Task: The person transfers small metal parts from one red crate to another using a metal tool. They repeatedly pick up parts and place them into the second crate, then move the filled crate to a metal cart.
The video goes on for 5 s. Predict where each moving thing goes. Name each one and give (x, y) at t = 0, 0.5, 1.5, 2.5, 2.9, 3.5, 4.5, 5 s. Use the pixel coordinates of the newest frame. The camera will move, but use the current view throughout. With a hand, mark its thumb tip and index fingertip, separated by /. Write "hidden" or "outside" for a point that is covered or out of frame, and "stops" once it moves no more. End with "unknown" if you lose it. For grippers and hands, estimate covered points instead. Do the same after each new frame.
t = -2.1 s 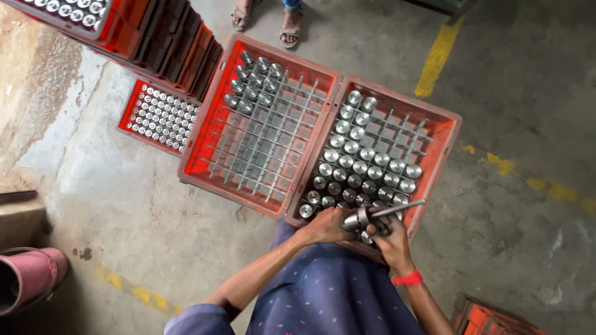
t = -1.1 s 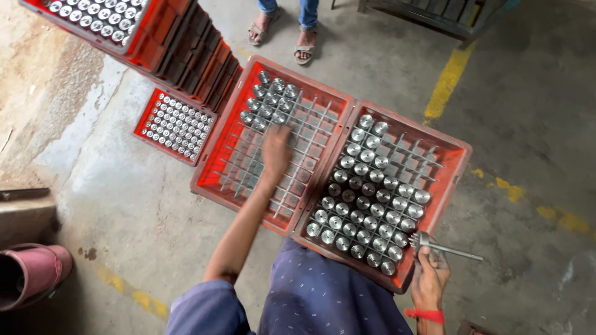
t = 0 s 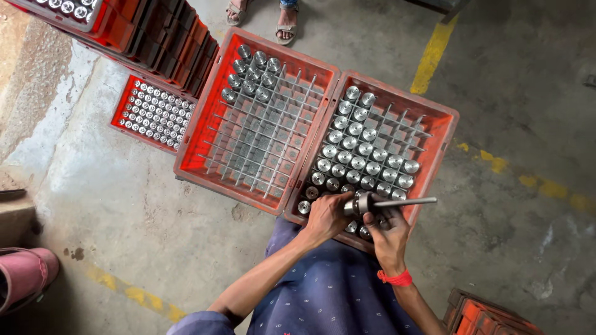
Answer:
metal gauge tool with long handle: (384, 203) (422, 203) (408, 210) (376, 208) (428, 204) (425, 216) (386, 195) (387, 209)
small steel cylindrical part: (352, 207) (352, 177) (386, 142) stops
small steel cylindrical part: (228, 95) (228, 95) (227, 97) (346, 212) (368, 175) (402, 148) stops
small steel cylindrical part: (263, 94) (263, 94) (263, 94) (263, 94) (263, 94) (263, 94) (338, 192) (354, 215)
left hand: (354, 215)/(353, 203) (358, 192)/(355, 165) (236, 102)/(222, 89) (347, 222)/(350, 207) (372, 191)/(373, 165) (322, 129)/(327, 119) (344, 200)/(343, 185) (361, 229)/(359, 205)
right hand: (364, 215)/(373, 198) (404, 209)/(410, 202) (393, 217)/(397, 206) (360, 218)/(366, 201) (408, 206)/(414, 198) (407, 218)/(412, 210) (367, 208)/(374, 194) (377, 217)/(381, 206)

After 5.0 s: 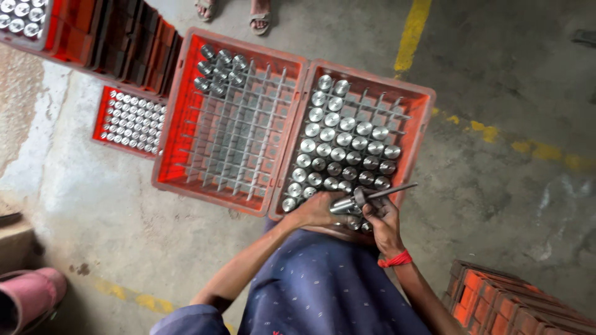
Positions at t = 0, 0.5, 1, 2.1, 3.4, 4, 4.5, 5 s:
metal gauge tool with long handle: (374, 195) (407, 192) (402, 202) (367, 198) (402, 199) (376, 190) (364, 196) (402, 184)
small steel cylindrical part: (342, 205) (396, 140) stops
small steel cylindrical part: (217, 88) (217, 88) (219, 90) (335, 208) (354, 109) stops
small steel cylindrical part: (201, 84) (201, 84) (201, 84) (201, 84) (205, 86) (259, 141) (337, 205) (351, 110)
left hand: (350, 217)/(346, 194) (376, 150)/(401, 135) (235, 95)/(217, 79) (338, 219)/(341, 202) (221, 90)/(201, 75) (277, 143)/(274, 138) (343, 216)/(343, 197) (349, 122)/(353, 95)
right hand: (365, 204)/(368, 192) (392, 196)/(395, 190) (387, 206)/(391, 197) (353, 209)/(357, 193) (385, 204)/(389, 194) (361, 201)/(364, 188) (349, 210)/(353, 193) (385, 190)/(391, 184)

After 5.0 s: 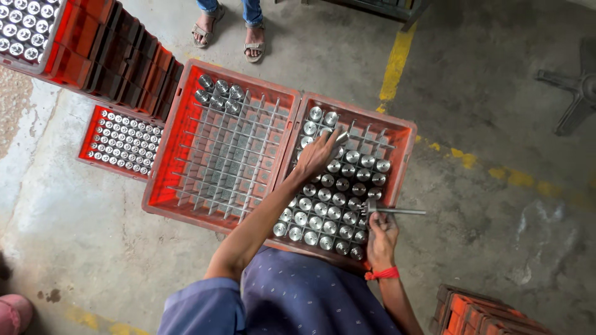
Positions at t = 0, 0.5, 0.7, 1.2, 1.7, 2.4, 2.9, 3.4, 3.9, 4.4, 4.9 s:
metal gauge tool with long handle: (387, 209) (379, 218) (377, 218) (367, 219) (353, 225) (379, 217) (385, 225) (377, 229) (356, 213) (389, 209) (379, 216)
small steel cylindrical part: (339, 139) (345, 123) stops
small steel cylindrical part: (233, 107) (233, 107) (233, 107) (256, 154) (325, 232) (353, 144) stops
small steel cylindrical part: (237, 92) (237, 92) (237, 92) (237, 92) (237, 92) (237, 92) (237, 92) (220, 111) (325, 222) (328, 196) (362, 128)
left hand: (337, 149)/(341, 125) (272, 121)/(270, 114) (243, 111)/(227, 95) (269, 159)/(265, 150) (329, 243)/(332, 223) (345, 153)/(367, 138) (246, 108)/(234, 89) (236, 123)/(225, 107) (329, 234)/(328, 216) (337, 204)/(331, 182) (336, 142)/(343, 127)
right hand: (371, 215)/(377, 208) (363, 223)/(370, 213) (363, 224)/(367, 214) (353, 228)/(356, 216) (339, 237)/(343, 219) (365, 223)/(368, 214) (370, 229)/(373, 220) (362, 233)/(365, 223) (341, 226)/(345, 211) (372, 215)/(377, 208) (365, 220)/(367, 213)

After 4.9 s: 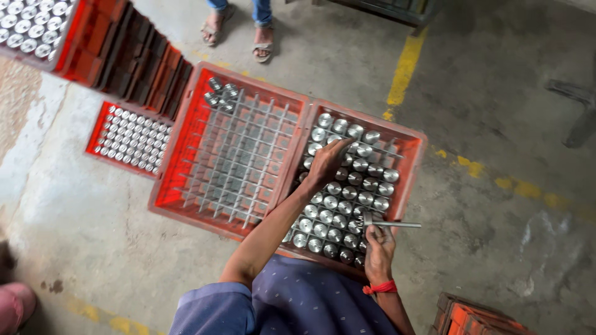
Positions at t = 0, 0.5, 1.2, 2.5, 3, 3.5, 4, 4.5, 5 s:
metal gauge tool with long handle: (384, 223) (384, 224) (364, 216) (387, 232) (384, 238) (365, 221) (377, 239) (398, 231) (395, 233)
small steel cylindrical part: (227, 105) (227, 105) (327, 223) (380, 157) stops
small steel cylindrical part: (231, 91) (231, 91) (231, 91) (231, 91) (233, 92) (301, 198) (332, 242) (334, 224) (386, 145)
left hand: (344, 148)/(351, 134) (241, 106)/(226, 92) (327, 229)/(326, 207) (329, 149)/(335, 132) (240, 97)/(226, 81) (297, 191)/(308, 186) (326, 252)/(332, 227) (343, 233)/(337, 209) (367, 165)/(376, 149)
right hand: (370, 227)/(372, 220) (370, 230)/(373, 222) (349, 228)/(354, 216) (371, 239)/(377, 227) (370, 245)/(375, 232) (350, 232)/(355, 217) (358, 247)/(363, 232) (379, 236)/(383, 229) (379, 237)/(381, 230)

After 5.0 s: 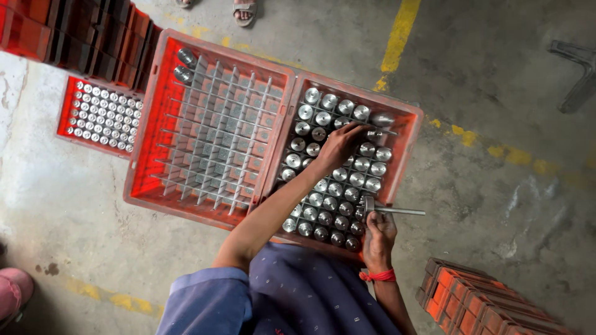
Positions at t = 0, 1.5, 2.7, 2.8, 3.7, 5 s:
metal gauge tool with long handle: (386, 209) (353, 228) (393, 220) (391, 219) (357, 216) (391, 245)
small steel cylindrical part: (183, 73) (322, 234) (390, 139) stops
small steel cylindrical part: (187, 57) (187, 57) (187, 57) (186, 58) (311, 227) (399, 120)
left hand: (358, 140)/(368, 122) (330, 246)/(332, 224) (214, 88)/(188, 54) (203, 77)/(176, 47) (314, 230)/(315, 216) (354, 152)/(358, 132)
right hand: (370, 214)/(373, 207) (339, 242)/(342, 220) (375, 227)/(379, 217) (374, 225)/(379, 216) (340, 231)/(345, 211) (389, 252)/(386, 239)

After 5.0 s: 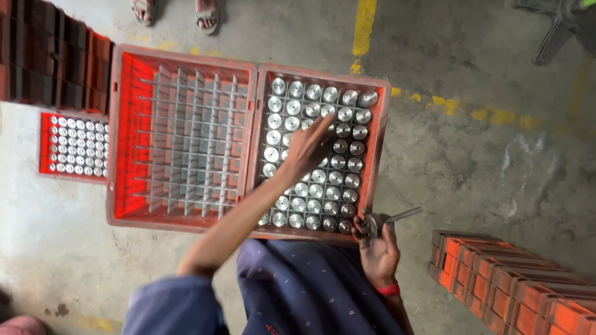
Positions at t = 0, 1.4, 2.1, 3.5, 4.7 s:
metal gauge tool with long handle: (385, 221) (331, 222) (410, 201) (400, 225) outside
red plastic crate with dividers: (315, 154) (325, 159) (349, 194) (342, 208) outside
left hand: (332, 137)/(332, 117) (301, 221)/(305, 210) (278, 162)/(254, 158) (273, 163)/(249, 164) (484, 322)/(472, 296)
right hand: (383, 229)/(378, 218) (315, 204)/(311, 206) (391, 204)/(389, 198) (379, 228)/(377, 223) outside

